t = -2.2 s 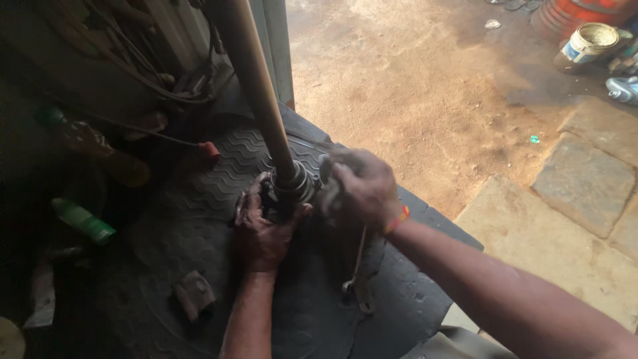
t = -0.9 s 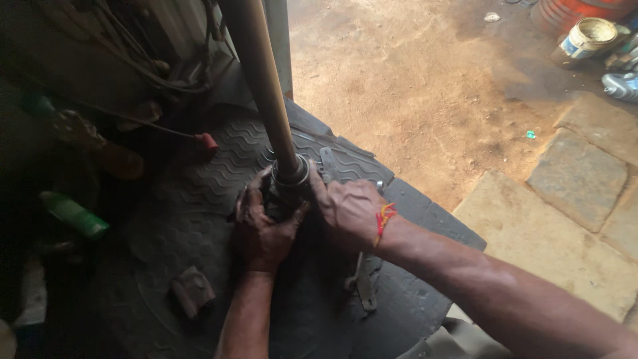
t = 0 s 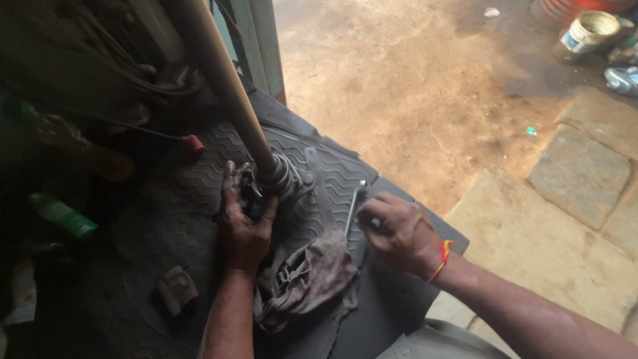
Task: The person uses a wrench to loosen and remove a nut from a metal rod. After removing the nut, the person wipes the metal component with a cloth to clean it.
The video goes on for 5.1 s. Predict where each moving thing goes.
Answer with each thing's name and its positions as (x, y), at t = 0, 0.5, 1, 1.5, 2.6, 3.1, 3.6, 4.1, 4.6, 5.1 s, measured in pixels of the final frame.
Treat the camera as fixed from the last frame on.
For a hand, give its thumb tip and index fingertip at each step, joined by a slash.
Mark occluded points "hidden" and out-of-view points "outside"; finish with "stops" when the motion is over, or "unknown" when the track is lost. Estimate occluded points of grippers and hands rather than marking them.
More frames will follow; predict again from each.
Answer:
long metal rod with housing: (242, 115) (224, 106) (220, 109) (220, 114) (226, 114) (225, 115) (229, 116) stops
left hand: (278, 199)/(233, 164) (317, 187)/(228, 174) (300, 194)/(236, 164) (302, 192)/(231, 167) (302, 195)/(231, 168) (299, 195)/(231, 169) stops
right hand: (362, 231)/(360, 220) (361, 223)/(362, 213) (355, 199)/(348, 189) (292, 164)/(286, 156) (287, 165)/(297, 156) (285, 171)/(294, 161) (289, 171)/(284, 159) (288, 172)/(285, 158) (286, 169)/(290, 158) (282, 172)/(291, 165)

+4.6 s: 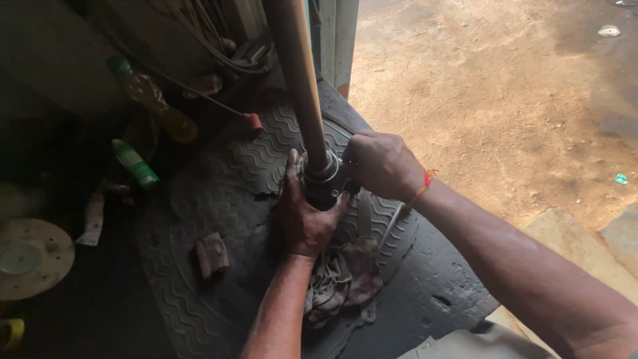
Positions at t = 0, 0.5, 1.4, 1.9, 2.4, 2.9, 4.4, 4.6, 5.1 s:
long metal rod with housing: (307, 108) (303, 107) (304, 103) (312, 100) (326, 101) (326, 102) (313, 98) (315, 99) (329, 96)
silver ring wrench: (393, 221) (393, 221) (411, 222) (399, 160) (392, 93) (402, 167) (424, 187) (389, 152) (384, 121)
right hand: (344, 167)/(351, 157) (339, 168)/(349, 163) (443, 213)/(444, 199) (390, 150)/(388, 164) (355, 154)/(364, 153) (404, 111)/(393, 114) (404, 146)/(404, 177) (373, 145)/(376, 163) (350, 154)/(361, 151)

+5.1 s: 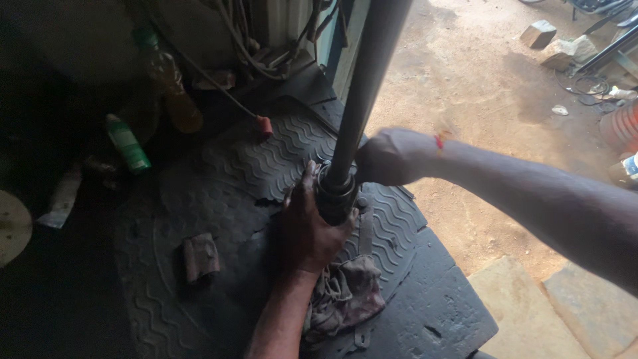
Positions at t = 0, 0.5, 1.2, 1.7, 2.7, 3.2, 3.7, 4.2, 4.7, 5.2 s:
silver ring wrench: (403, 148) (404, 115) (393, 111) (394, 161) (400, 148) (393, 109) (405, 121) (413, 160) (414, 196) (406, 187)
right hand: (360, 174)/(369, 173) (363, 173)/(356, 172) (360, 171)/(362, 173) (361, 173)/(367, 174) (365, 174)/(365, 174) (362, 172)/(357, 175) (371, 175)/(366, 174) (372, 175)/(374, 178) (368, 170)/(364, 175) (361, 180)/(374, 191)

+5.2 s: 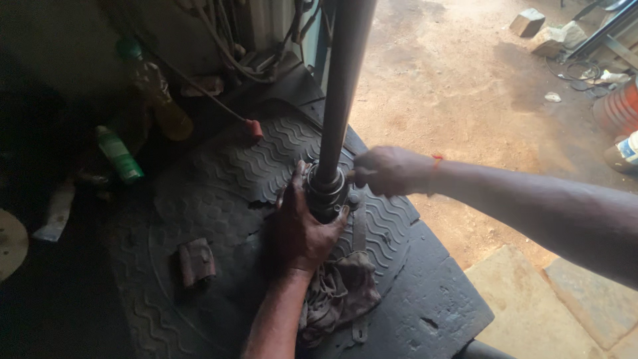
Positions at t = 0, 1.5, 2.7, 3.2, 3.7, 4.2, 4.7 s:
long metal rod with housing: (337, 115) (338, 122) (334, 120) stops
silver ring wrench: (394, 182) (398, 187) (385, 160) (376, 114) (383, 120) (390, 165) (389, 180)
right hand: (349, 179)/(364, 189) (354, 174)/(357, 184) (349, 176)/(358, 185) (348, 172)/(352, 176) (352, 175)/(353, 177) (342, 177)/(355, 183) (346, 184)/(355, 193)

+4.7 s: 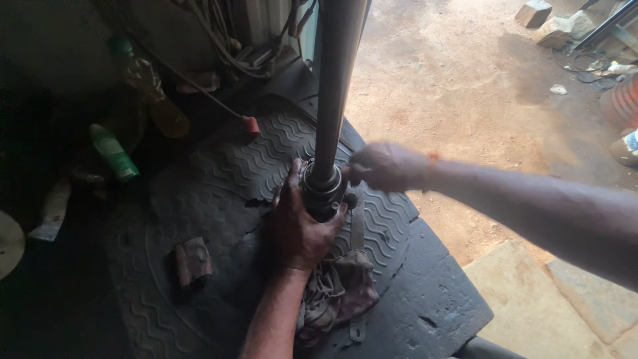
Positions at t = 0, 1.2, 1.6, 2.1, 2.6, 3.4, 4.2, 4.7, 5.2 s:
silver ring wrench: (391, 173) (381, 107) (393, 167) (392, 179) (380, 111) (401, 187) (397, 157) (406, 214) (394, 267)
right hand: (347, 178)/(356, 186) (352, 167)/(352, 171) (346, 166)/(358, 175) (345, 172)/(355, 185) (346, 168)/(351, 172) (350, 173)/(359, 188) (350, 164)/(353, 170) (348, 173)/(352, 189) (360, 209)/(366, 199)

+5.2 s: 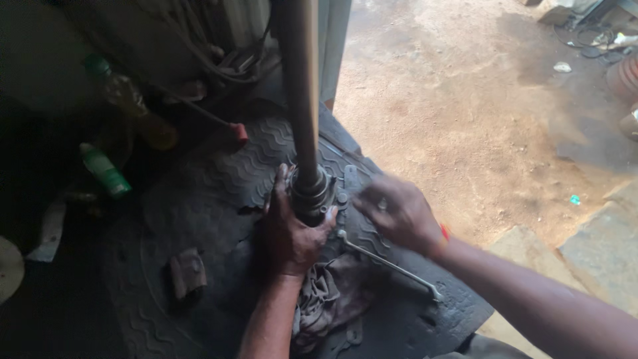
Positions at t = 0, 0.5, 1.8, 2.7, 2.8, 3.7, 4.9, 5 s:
silver ring wrench: (391, 265) (391, 265) (389, 156) (376, 109) (392, 129) (389, 173) (394, 173) (387, 196)
left hand: (335, 210)/(282, 166) (333, 209)/(282, 165) (338, 205)/(279, 162) (338, 207)/(281, 162) (338, 208)/(281, 163) (329, 211)/(292, 153) (325, 216)/(295, 159) (329, 214)/(293, 160)
right hand: (354, 207)/(359, 197) (330, 185)/(330, 175) (336, 168)/(348, 173) (345, 166)/(347, 169) (345, 167)/(345, 166) (351, 171)/(355, 178) (344, 185)/(363, 190) (348, 185)/(362, 202)

